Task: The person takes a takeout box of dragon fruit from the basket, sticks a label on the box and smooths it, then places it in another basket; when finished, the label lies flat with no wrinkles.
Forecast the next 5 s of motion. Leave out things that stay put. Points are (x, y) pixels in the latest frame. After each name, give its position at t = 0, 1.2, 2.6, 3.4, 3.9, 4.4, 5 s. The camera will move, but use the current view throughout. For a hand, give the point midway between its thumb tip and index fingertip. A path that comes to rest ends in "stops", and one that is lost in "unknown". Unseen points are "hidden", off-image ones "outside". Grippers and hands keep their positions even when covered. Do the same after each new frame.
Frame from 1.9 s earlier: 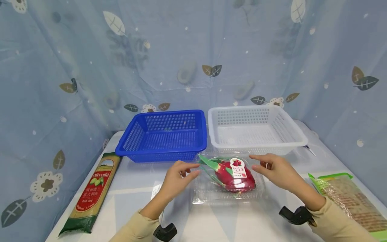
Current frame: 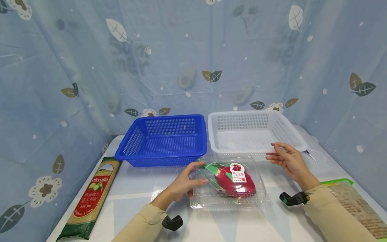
clear takeout box of dragon fruit: (229, 182) (232, 184) (233, 184) (227, 186) (220, 173) (214, 139) (232, 119)
left hand: (205, 173) (206, 176) (207, 181) (195, 185) (185, 173) (181, 140) (203, 118)

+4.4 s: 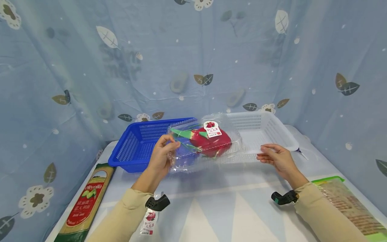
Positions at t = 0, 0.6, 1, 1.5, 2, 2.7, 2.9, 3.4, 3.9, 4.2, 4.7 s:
clear takeout box of dragon fruit: (205, 142) (223, 122) (235, 118) (242, 123) (244, 128) (243, 131) stops
left hand: (174, 144) (195, 120) (210, 115) (219, 118) (224, 121) (226, 123) (227, 124) (227, 129) stops

